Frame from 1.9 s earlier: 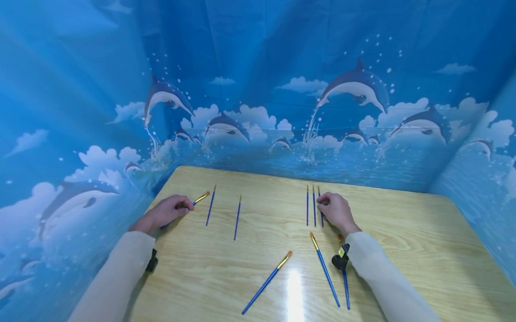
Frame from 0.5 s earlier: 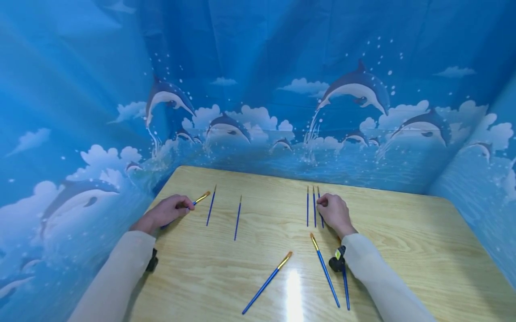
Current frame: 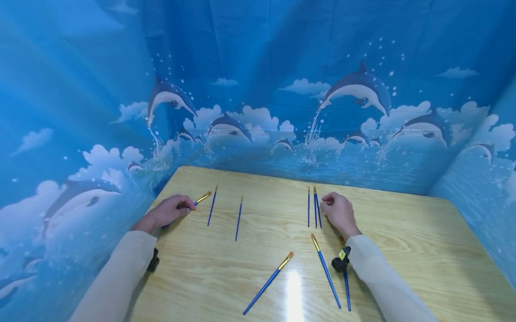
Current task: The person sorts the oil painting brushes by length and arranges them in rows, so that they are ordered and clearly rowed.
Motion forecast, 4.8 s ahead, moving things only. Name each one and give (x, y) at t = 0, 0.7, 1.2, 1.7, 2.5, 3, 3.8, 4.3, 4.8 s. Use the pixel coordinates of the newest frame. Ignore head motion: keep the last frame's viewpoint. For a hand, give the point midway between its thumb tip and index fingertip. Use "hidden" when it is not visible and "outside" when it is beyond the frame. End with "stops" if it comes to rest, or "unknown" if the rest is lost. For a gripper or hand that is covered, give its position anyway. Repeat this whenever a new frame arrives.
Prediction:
right hand: (322, 203) (320, 207) (321, 208) (321, 208) (323, 206) (319, 206) (314, 215) (306, 223) (295, 238)

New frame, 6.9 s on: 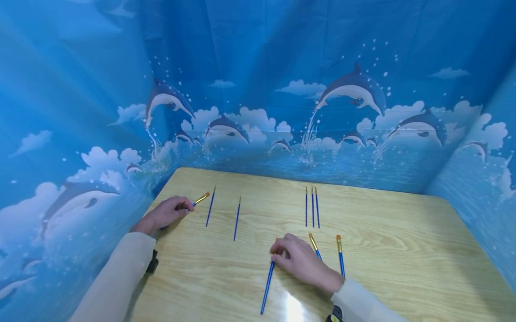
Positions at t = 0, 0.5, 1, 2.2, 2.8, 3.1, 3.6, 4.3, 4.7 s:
large blue flat paintbrush: (269, 276) (276, 276) (280, 275) (274, 272) (274, 271) (274, 263) (279, 248) (291, 238) (302, 226)
right hand: (269, 257) (267, 260) (265, 260) (264, 272) (266, 272) (267, 263) (272, 245) (285, 234) (297, 224)

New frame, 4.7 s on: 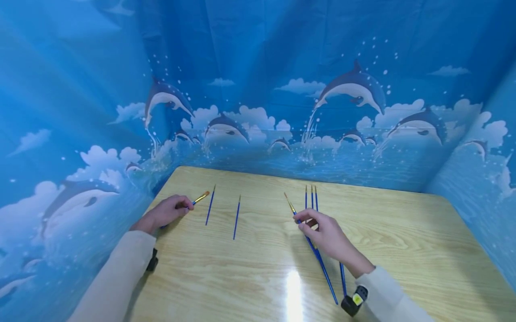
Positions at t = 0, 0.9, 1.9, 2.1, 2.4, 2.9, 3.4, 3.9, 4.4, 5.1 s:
large blue flat paintbrush: (302, 224) (325, 206) (351, 220) (354, 226) (355, 236) (353, 246) (353, 264) (355, 270) (350, 270) (350, 270)
right hand: (296, 222) (321, 202) (350, 214) (353, 219) (352, 229) (349, 242) (348, 259) (348, 263) (326, 247) (311, 255)

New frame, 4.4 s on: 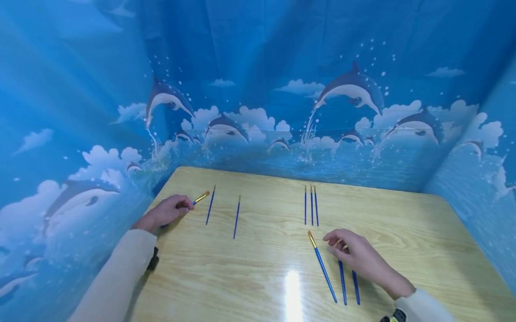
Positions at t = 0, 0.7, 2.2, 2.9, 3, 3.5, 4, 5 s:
large blue angled paintbrush: (322, 267) (322, 266) (309, 265) stops
right hand: (326, 246) (310, 254) (317, 233) (295, 213) (293, 212) (285, 203) (266, 200) (238, 212)

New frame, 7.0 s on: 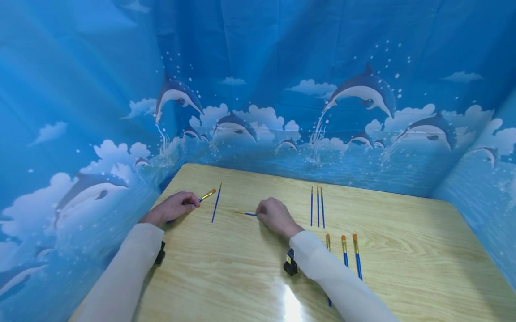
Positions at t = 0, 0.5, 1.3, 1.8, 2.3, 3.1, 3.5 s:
thin blue paintbrush: (256, 215) (256, 216) (269, 210) (299, 197) (320, 191) (332, 204) (330, 207)
right hand: (256, 216) (257, 215) (265, 210) (294, 194) (317, 187) (329, 202) (326, 206)

